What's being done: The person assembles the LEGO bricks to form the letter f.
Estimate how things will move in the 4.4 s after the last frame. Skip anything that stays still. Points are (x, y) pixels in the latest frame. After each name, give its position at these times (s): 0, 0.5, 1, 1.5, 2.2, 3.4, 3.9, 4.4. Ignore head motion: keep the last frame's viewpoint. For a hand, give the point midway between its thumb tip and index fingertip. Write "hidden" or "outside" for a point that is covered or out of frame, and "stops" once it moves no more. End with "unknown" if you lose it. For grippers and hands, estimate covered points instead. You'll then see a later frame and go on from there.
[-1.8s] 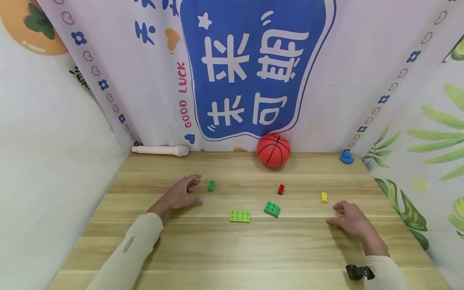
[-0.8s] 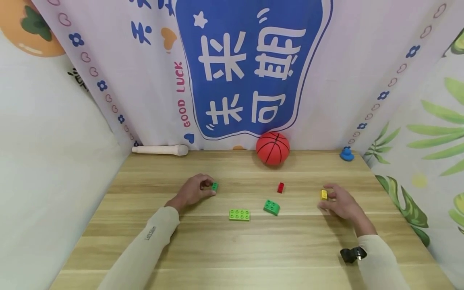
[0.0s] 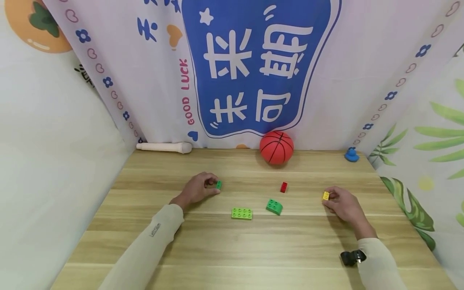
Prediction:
small yellow brick: (326, 196) (326, 196) (296, 172) (233, 176) (222, 183) stops
right hand: (318, 197) (317, 198) (288, 173) (227, 178) (215, 184) stops

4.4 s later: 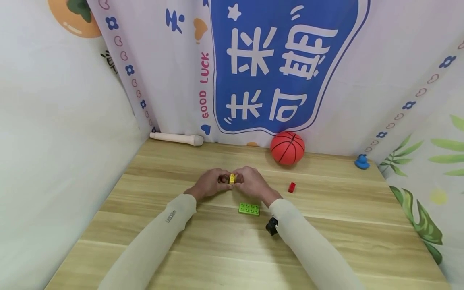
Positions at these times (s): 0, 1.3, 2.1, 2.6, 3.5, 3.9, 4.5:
lime green flat brick: (249, 209) (248, 208) (245, 180) (236, 174) (234, 176) stops
right hand: (227, 180) (240, 209) (237, 183) (228, 176) (225, 178) stops

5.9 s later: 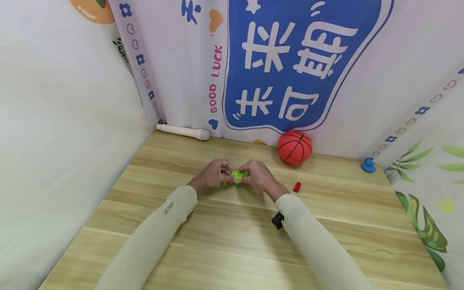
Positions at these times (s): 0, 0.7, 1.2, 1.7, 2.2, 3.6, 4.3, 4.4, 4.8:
small red brick: (297, 187) (297, 187) (297, 187) (297, 185) (298, 185) (256, 168) (239, 170) stops
right hand: (232, 176) (258, 177) (291, 185) (292, 184) (289, 186) (248, 170) (231, 172) stops

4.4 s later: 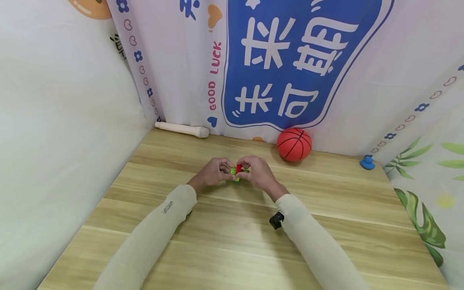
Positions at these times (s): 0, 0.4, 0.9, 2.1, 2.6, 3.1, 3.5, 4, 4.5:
large green brick: (286, 202) (286, 202) (286, 202) (286, 202) (286, 202) (286, 202) (286, 202) (286, 200) (282, 193)
right hand: (230, 170) (230, 172) (230, 172) (230, 173) (230, 173) (239, 171) (269, 186) (278, 201) (273, 192)

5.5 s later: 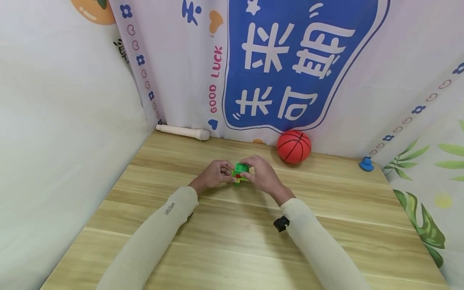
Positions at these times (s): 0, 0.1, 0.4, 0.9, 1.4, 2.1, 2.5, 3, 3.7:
small green brick: (236, 184) (236, 185) (237, 185) (237, 185) (237, 184) (236, 185) (239, 187) (243, 191) (243, 195)
small yellow brick: (237, 181) (237, 181) (238, 182) (237, 182) (238, 181) (237, 181) (240, 182) (245, 185) (244, 189)
lime green flat brick: (241, 176) (241, 176) (242, 177) (241, 177) (241, 177) (241, 177) (244, 177) (248, 181) (248, 185)
large green brick: (241, 168) (242, 168) (244, 168) (243, 168) (244, 169) (244, 169) (247, 168) (252, 172) (250, 178)
left hand: (229, 175) (229, 175) (229, 175) (229, 175) (229, 175) (229, 175) (233, 175) (238, 180) (238, 185)
right hand: (233, 169) (233, 169) (235, 169) (235, 169) (235, 170) (237, 172) (243, 172) (248, 177) (247, 182)

